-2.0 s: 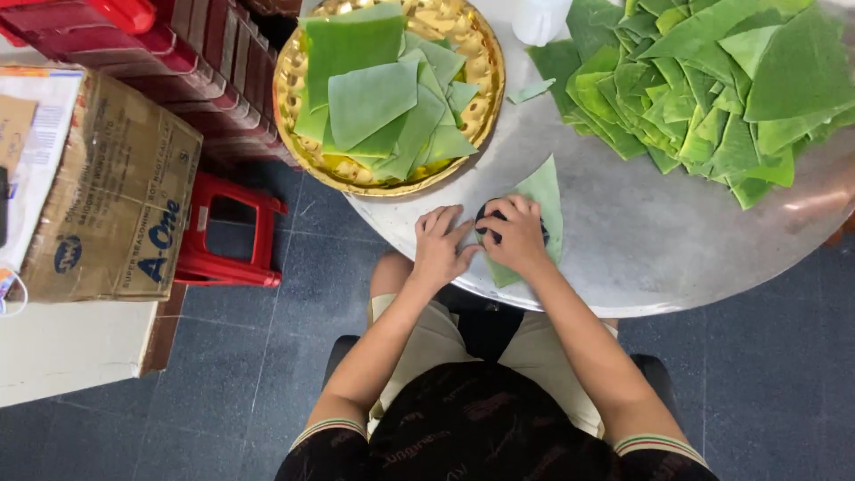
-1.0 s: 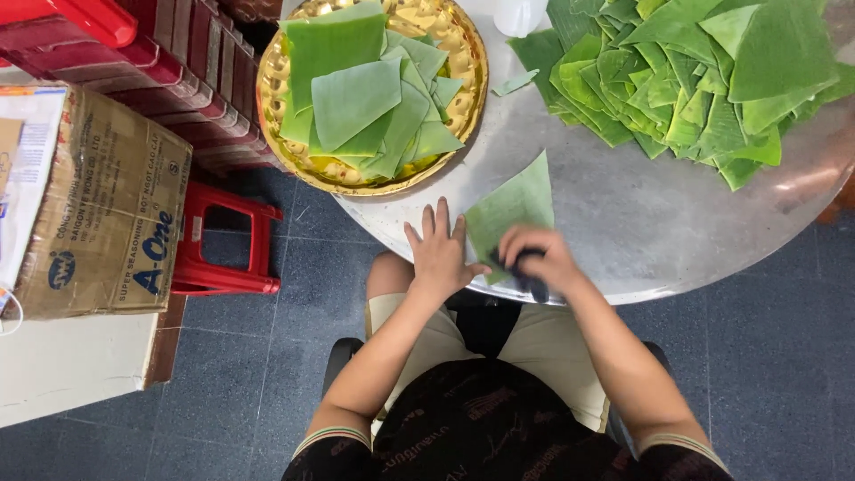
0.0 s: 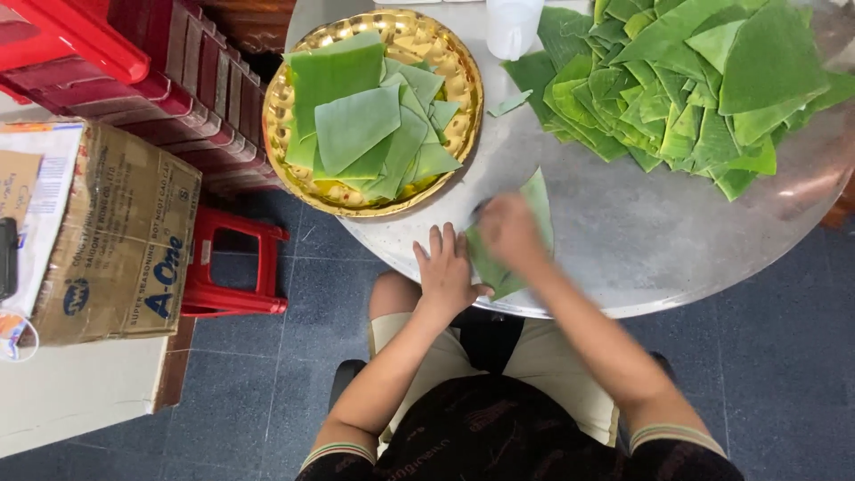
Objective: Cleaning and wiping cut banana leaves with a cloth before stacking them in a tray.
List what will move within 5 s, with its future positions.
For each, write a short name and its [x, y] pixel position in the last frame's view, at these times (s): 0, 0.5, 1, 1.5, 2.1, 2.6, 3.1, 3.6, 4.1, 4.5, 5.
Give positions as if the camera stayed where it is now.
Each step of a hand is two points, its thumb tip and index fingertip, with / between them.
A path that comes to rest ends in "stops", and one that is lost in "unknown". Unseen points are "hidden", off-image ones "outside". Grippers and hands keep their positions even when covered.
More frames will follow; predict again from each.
dark wiping cloth: [489, 216] [482, 227] [476, 244] [483, 251] [510, 248] [491, 243] [560, 196] [631, 263] [637, 263] stops
diamond-shaped banana leaf piece: [516, 235] [520, 233] [519, 230] [518, 228] [511, 229] [515, 227] [514, 242] [513, 241] [514, 242] [423, 128] [322, 82]
left hand: [491, 295]/[460, 235] [493, 295]/[460, 236] [482, 292]/[457, 237] [484, 294]/[458, 235] [492, 300]/[463, 244] [493, 301]/[462, 237] [488, 275]/[459, 240] [476, 233]/[470, 228] [484, 237]/[475, 229] [384, 115]/[393, 118] [356, 94]/[349, 102]
right hand: [484, 223]/[482, 213] [476, 231]/[469, 226] [472, 257]/[465, 243] [483, 271]/[473, 255] [504, 262]/[497, 246] [488, 253]/[480, 246] [553, 196]/[553, 185] [624, 258]/[629, 250] stops

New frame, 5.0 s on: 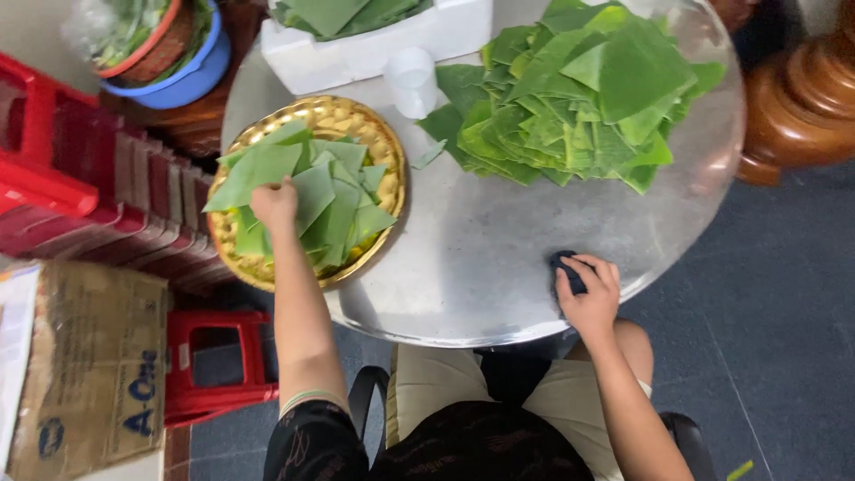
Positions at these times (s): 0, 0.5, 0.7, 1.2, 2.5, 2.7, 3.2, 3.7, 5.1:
dark wiping cloth: [570, 271] [567, 269] [566, 270] [570, 268] [449, 263] [408, 267] [416, 265] [488, 283] [453, 297]
diamond-shaped banana leaf piece: [641, 72] [641, 72] [641, 72] [632, 65] [458, 259] [465, 260] [470, 260] [453, 263] [457, 262]
left hand: [291, 178]/[287, 186] [533, 172]/[532, 153] [605, 146]/[618, 110] [631, 131]/[638, 88] [440, 309]/[427, 285] [416, 304]/[409, 288] [416, 302]/[411, 281] [448, 317]/[430, 284] [416, 311]/[409, 275]
right hand: [562, 267]/[563, 258] [558, 267]/[559, 257] [557, 266]/[560, 256] [562, 264]/[561, 255] [437, 262]/[433, 256] [405, 276]/[398, 272] [415, 274]/[410, 271] [480, 289]/[475, 286] [443, 302]/[438, 303]

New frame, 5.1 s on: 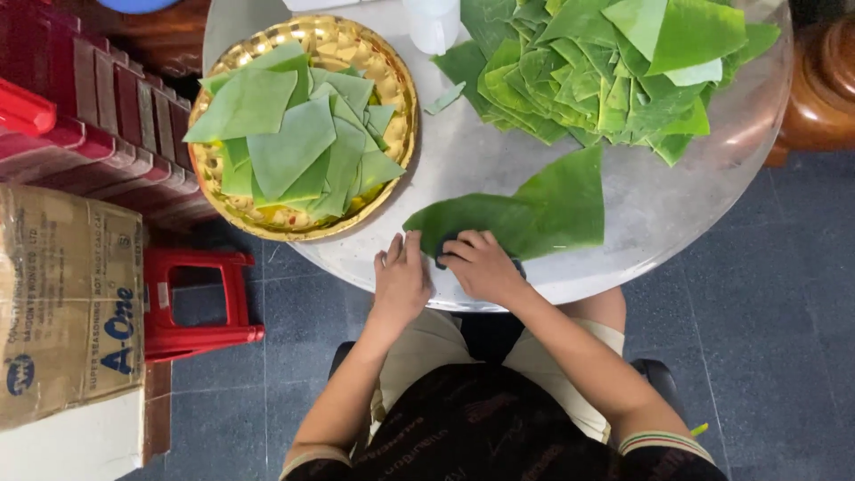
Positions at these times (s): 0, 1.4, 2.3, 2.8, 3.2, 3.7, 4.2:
dark wiping cloth: [461, 259] [535, 257] [437, 220] [450, 220] [504, 278] [436, 220] [476, 148]
diamond-shaped banana leaf piece: [470, 223] [468, 223] [478, 206] [472, 210] [467, 215] [473, 205] [472, 226]
left hand: [421, 271]/[416, 233] [414, 229]/[407, 217] [417, 246]/[420, 227] [417, 249]/[422, 228] [425, 245]/[421, 227] [452, 277]/[421, 227] [473, 276]/[418, 226]
right hand: [450, 264]/[444, 264] [519, 242]/[518, 234] [433, 223]/[424, 220] [442, 228]/[436, 231] [492, 290]/[492, 296] [430, 236]/[428, 215] [473, 160]/[466, 147]

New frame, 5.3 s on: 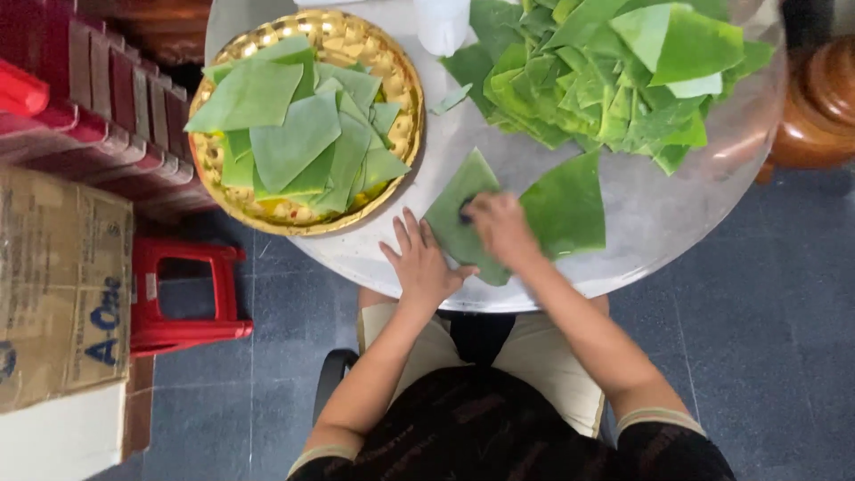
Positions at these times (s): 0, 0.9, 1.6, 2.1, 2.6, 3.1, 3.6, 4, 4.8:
dark wiping cloth: [473, 211] [465, 257] [453, 215] [479, 343] [550, 341] [587, 292] [472, 243] [461, 258] [442, 206]
diamond-shaped banana leaf piece: [466, 218] [478, 213] [483, 202] [464, 199] [275, 72] [280, 78] stops
large triangular banana leaf piece: [566, 207] [566, 207] [566, 207] [566, 207] [566, 207] [561, 223] [532, 274] [522, 266] [519, 238]
left hand: [475, 275]/[421, 221] [491, 180]/[479, 162] [474, 174]/[478, 144] [452, 154]/[462, 145] [238, 99]/[182, 107] [513, 273]/[500, 223] [438, 252]/[428, 236] [426, 251]/[428, 239] [423, 226]/[418, 207]
right hand: [478, 215]/[462, 207] [467, 263]/[454, 262] [439, 239]/[429, 225] [470, 331]/[456, 325] [554, 324]/[541, 311] [584, 277]/[585, 263] [464, 248]/[459, 237] [454, 261]/[451, 258] [435, 207]/[430, 193]

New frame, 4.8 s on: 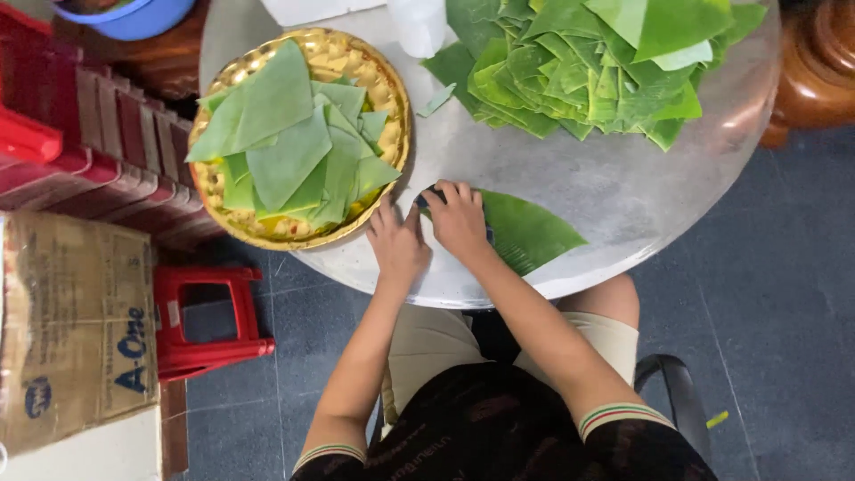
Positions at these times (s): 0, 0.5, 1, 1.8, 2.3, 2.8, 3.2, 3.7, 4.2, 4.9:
dark wiping cloth: [438, 204] [478, 195] [485, 283] [513, 294] [575, 322] [625, 312] [504, 225] [454, 210] [457, 210] [471, 218]
large triangular banana leaf piece: [516, 230] [496, 234] [491, 228] [492, 235] [498, 250] [526, 228] [464, 222] [472, 214] [473, 212] [486, 228]
left hand: [421, 226]/[415, 208] [412, 221]/[417, 207] [416, 223]/[418, 208] [441, 229]/[416, 208] [489, 310]/[495, 285] [475, 207]/[481, 194] [433, 227]/[424, 206] [433, 230]/[420, 212] [428, 232]/[421, 219] [443, 242]/[447, 235]
right hand: [432, 207]/[425, 194] [473, 202]/[467, 193] [481, 289]/[469, 286] [504, 300]/[489, 302] [567, 307]/[562, 296] [634, 294]/[636, 279] [495, 223]/[489, 207] [444, 214]/[427, 212] [444, 216]/[430, 222] [457, 212]/[444, 205]

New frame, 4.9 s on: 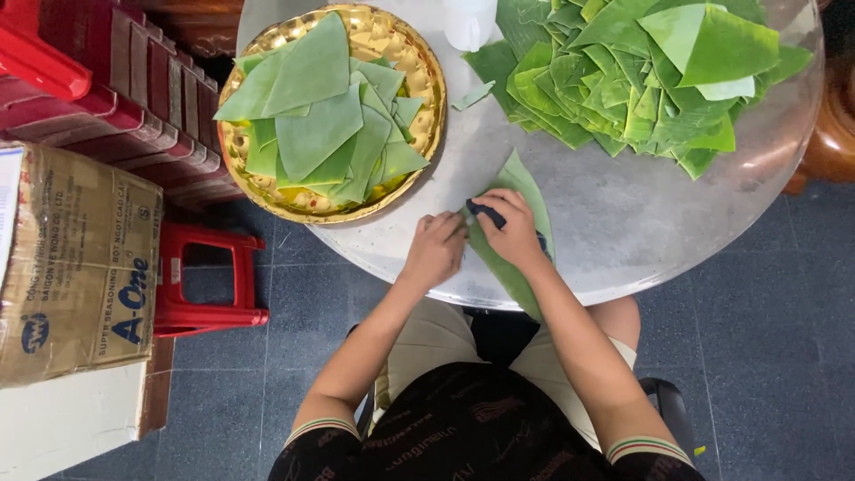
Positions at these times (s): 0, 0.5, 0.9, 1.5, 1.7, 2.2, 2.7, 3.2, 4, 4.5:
dark wiping cloth: [497, 218] [510, 227] [522, 169] [481, 194] [498, 184] [513, 167] [520, 159] [509, 270] [538, 208] [558, 242]
large triangular banana leaf piece: [513, 230] [511, 230] [511, 239] [511, 240] [508, 247] [508, 241] [510, 237] [509, 222] stops
left hand: [464, 238]/[469, 231] [470, 248]/[471, 240] [470, 250]/[471, 241] [470, 251]/[471, 238] [468, 253]/[470, 241] [469, 253]/[471, 241] [467, 253]/[470, 241] [463, 256]/[471, 241] [470, 253]/[471, 239] [476, 251]/[472, 238]
right hand: [483, 210]/[472, 201] [482, 230]/[470, 224] [516, 173]/[504, 163] [474, 199]/[471, 200] [500, 188]/[493, 182] [511, 176]/[505, 162] [516, 163]/[511, 152] [493, 276]/[480, 270] [534, 217]/[532, 203] [553, 251]/[555, 234]

